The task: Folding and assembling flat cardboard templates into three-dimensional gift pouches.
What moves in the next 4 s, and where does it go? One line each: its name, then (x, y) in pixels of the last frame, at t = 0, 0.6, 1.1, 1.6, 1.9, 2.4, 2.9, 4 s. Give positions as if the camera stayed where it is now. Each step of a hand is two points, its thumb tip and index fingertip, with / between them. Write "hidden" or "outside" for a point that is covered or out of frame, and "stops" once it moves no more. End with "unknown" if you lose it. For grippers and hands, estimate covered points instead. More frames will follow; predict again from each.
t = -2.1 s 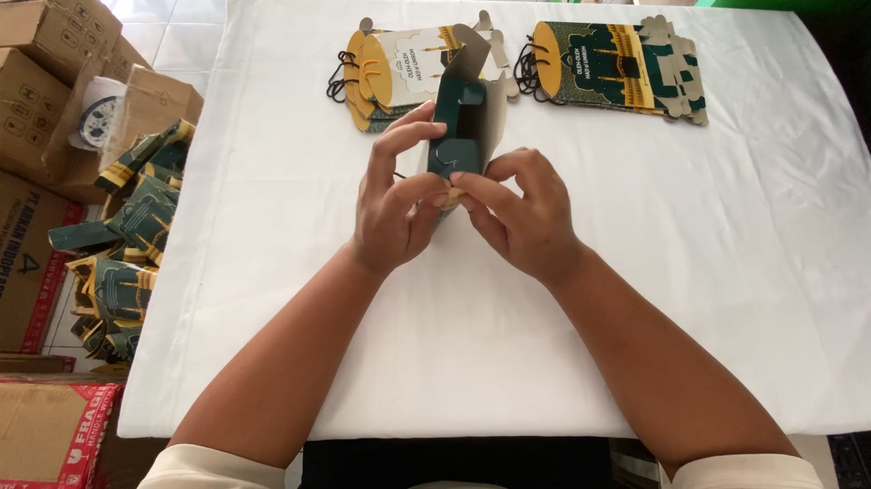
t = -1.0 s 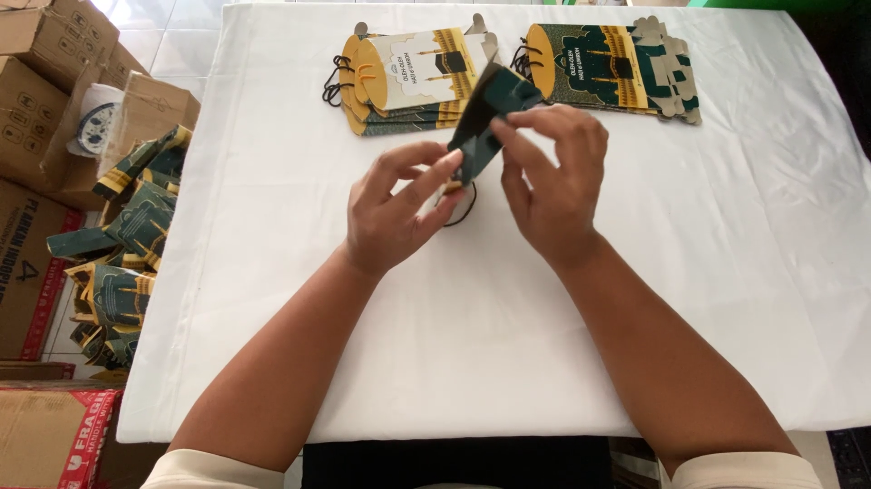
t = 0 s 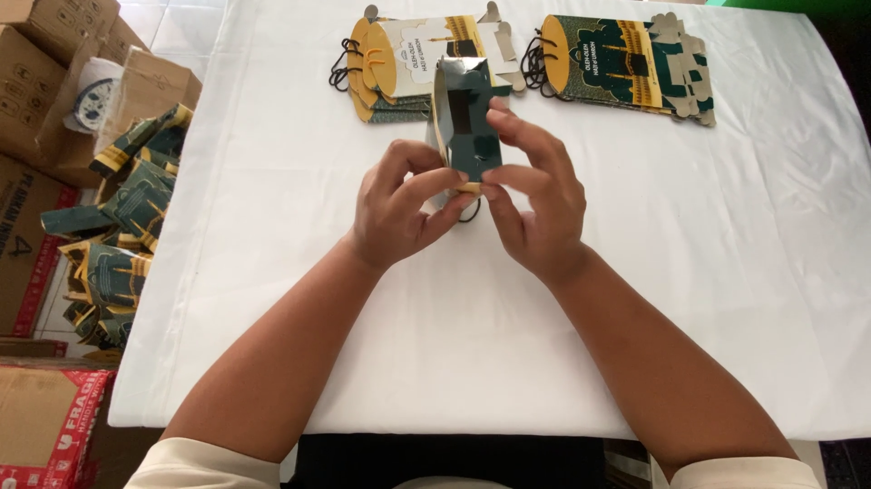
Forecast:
green and gold cardboard gift pouch: (465, 129) (468, 133) (479, 128) (489, 151) (487, 155) (488, 153) (483, 143) (460, 151)
left hand: (468, 194)/(465, 174) (481, 200)/(444, 161) (448, 156)/(425, 133) (461, 172)/(451, 153) (475, 191)/(425, 184) (468, 191)/(431, 182) (455, 171)/(415, 164) (469, 172)/(477, 165)
right hand: (482, 185)/(487, 178) (492, 241)/(456, 177) (566, 135)/(547, 121) (476, 167)/(482, 155) (487, 156)/(491, 157) (490, 168)/(496, 172) (541, 158)/(505, 114) (495, 161)/(489, 139)

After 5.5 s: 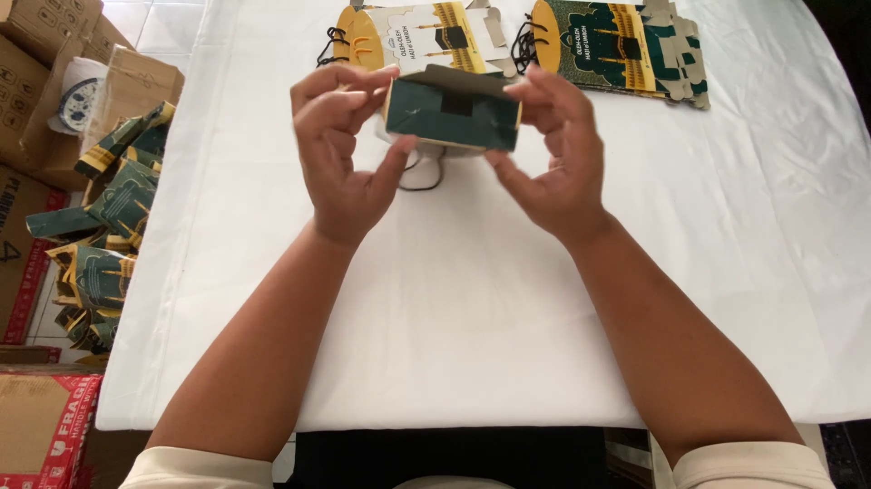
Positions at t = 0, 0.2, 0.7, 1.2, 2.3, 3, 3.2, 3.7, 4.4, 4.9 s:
green and gold cardboard gift pouch: (450, 115) (445, 112) (466, 141) (474, 149) (458, 137) (465, 153) (466, 152) (451, 57) (447, 121) (462, 136)
left hand: (404, 137)/(359, 100) (427, 166)/(386, 105) (471, 197)/(455, 166) (469, 204)/(444, 170) (444, 167)/(427, 101) (456, 203)/(439, 134) (470, 200)/(438, 133) (431, 130)/(377, 90) (469, 191)/(411, 85) (470, 195)/(428, 96)
right hand: (490, 148)/(533, 76) (458, 177)/(477, 120) (488, 162)/(483, 111) (496, 143)/(509, 122) (471, 171)/(495, 105) (478, 184)/(491, 134) (482, 184)/(493, 134) (484, 138)/(462, 131) (480, 193)/(476, 91) (473, 168)/(476, 176)

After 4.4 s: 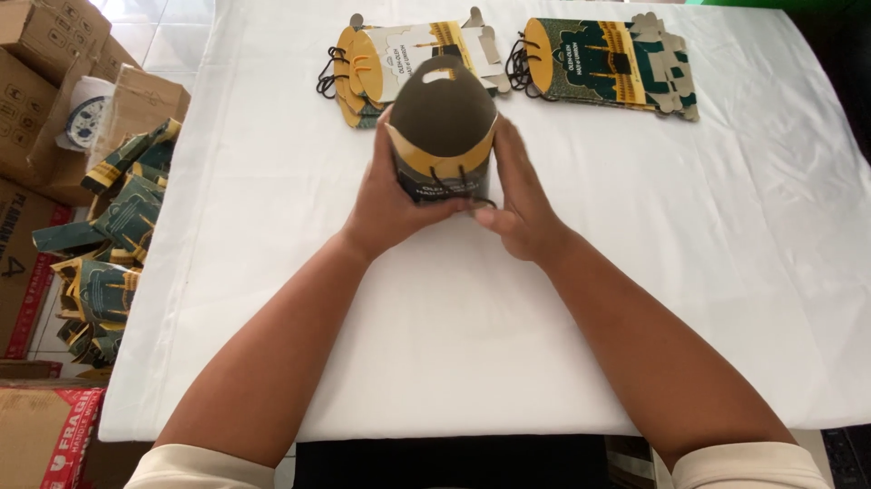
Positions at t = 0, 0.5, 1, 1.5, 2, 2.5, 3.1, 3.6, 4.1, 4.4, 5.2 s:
green and gold cardboard gift pouch: (442, 136) (456, 150) (460, 155) (457, 155) (456, 162) (455, 160) (456, 159) (449, 140) (449, 157) (448, 158) (453, 174)
left hand: (464, 202)/(407, 102) (466, 206)/(424, 113) (469, 208)/(432, 118) (481, 203)/(392, 91) (432, 165)/(428, 134) (432, 163)/(418, 145) (417, 142)/(385, 115) (466, 176)/(440, 113) (465, 192)/(429, 123) (426, 146)/(418, 139) (438, 151)/(426, 158)
right hand: (474, 203)/(470, 107) (467, 180)/(470, 188) (537, 141)/(524, 143) (496, 158)/(503, 130) (486, 167)/(480, 128) (487, 154)/(497, 125) (506, 150)/(537, 86) (465, 222)/(457, 133) (469, 176)/(458, 133) (478, 145)/(493, 103) (466, 153)/(467, 150)

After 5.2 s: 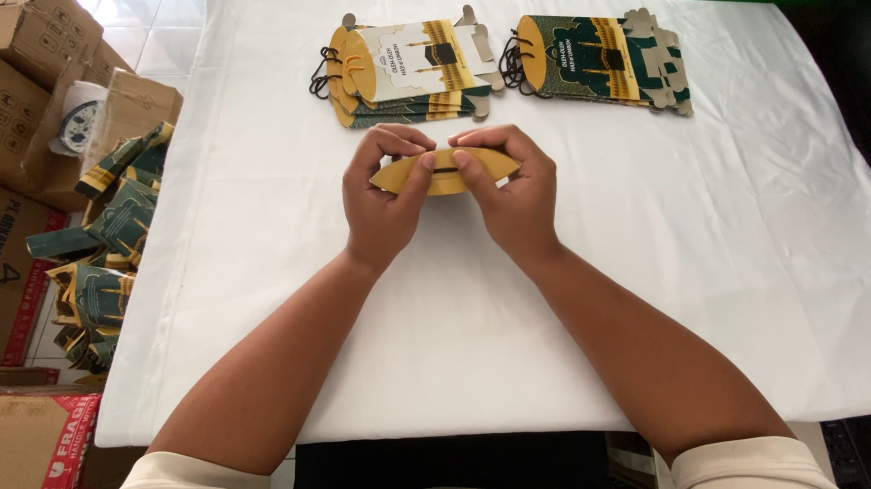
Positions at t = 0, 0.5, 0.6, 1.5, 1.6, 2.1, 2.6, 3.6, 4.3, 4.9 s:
green and gold cardboard gift pouch: (445, 173) (457, 164) (451, 164) (453, 165) (449, 160) (444, 127) (434, 103) hidden hidden hidden
green and gold cardboard gift pouch: (596, 56) (596, 56) (596, 56) (596, 56) (596, 56) (596, 56) (596, 56) (596, 56) (597, 56) (446, 107)
left hand: (430, 149)/(418, 156) (457, 184)/(435, 154) (457, 184)/(434, 150) (462, 187)/(444, 150) (451, 181)/(430, 125) (426, 146)/(416, 117) (414, 149)/(374, 117) (299, 117)/(283, 94) (456, 175)/(454, 165) (350, 110)/(342, 76)
right hand: (458, 150)/(460, 147) (474, 139)/(482, 115) (461, 154)/(463, 151) (489, 186)/(483, 188) (475, 189)/(484, 162) (455, 167)/(466, 130) (460, 168)/(474, 125) (406, 200)/(397, 195) (585, 97)/(589, 75) (498, 133)/(498, 101)

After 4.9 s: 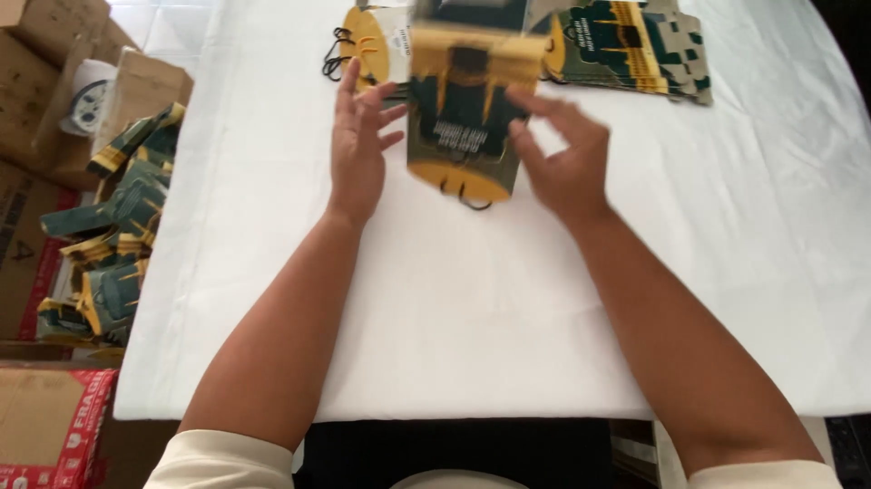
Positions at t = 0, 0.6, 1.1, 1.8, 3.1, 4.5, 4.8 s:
green and gold cardboard gift pouch: (465, 98) (465, 99) (472, 135) (490, 127) (476, 155) (492, 139) (489, 134)
left hand: (367, 99)/(358, 63) (417, 120)/(409, 112) (428, 133)/(420, 118) (474, 135)/(461, 89) (429, 151)/(455, 131) (474, 197)/(490, 144) (473, 190)/(473, 140)
right hand: (516, 124)/(516, 92) (536, 128)/(542, 114) (493, 147)/(510, 161) (490, 175)/(518, 174) (502, 158)/(480, 141) (469, 200)/(533, 179) (503, 182)/(526, 155)

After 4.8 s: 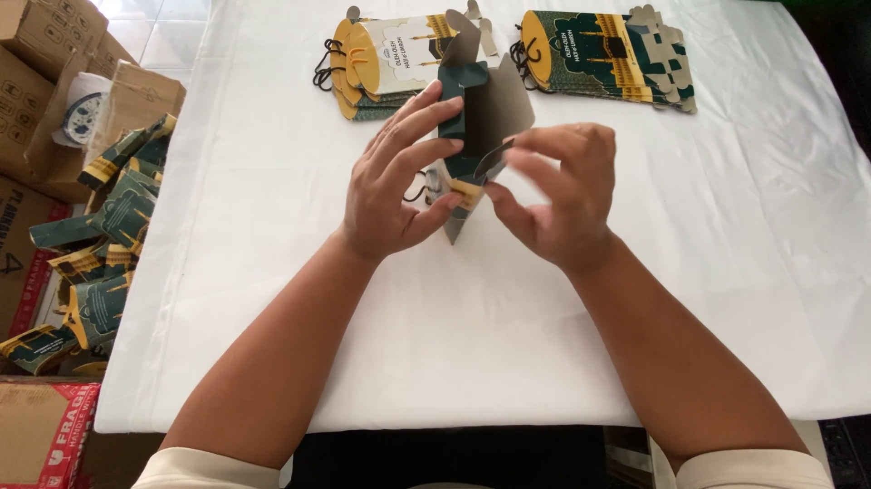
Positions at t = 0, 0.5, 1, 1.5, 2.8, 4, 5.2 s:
green and gold cardboard gift pouch: (470, 136) (472, 136) (468, 125) (466, 129) (471, 130) (479, 151) (487, 137)
left hand: (459, 194)/(459, 145) (448, 184)/(455, 175) (460, 200)/(462, 159) (430, 159)/(390, 101) (475, 196)/(462, 166) (463, 177)/(428, 169) (458, 169)/(422, 159)
right hand: (490, 187)/(512, 160) (485, 178)/(488, 166) (459, 205)/(487, 150) (511, 138)/(515, 115) (473, 186)/(468, 173) (474, 154)/(482, 154) (521, 168)/(507, 107)

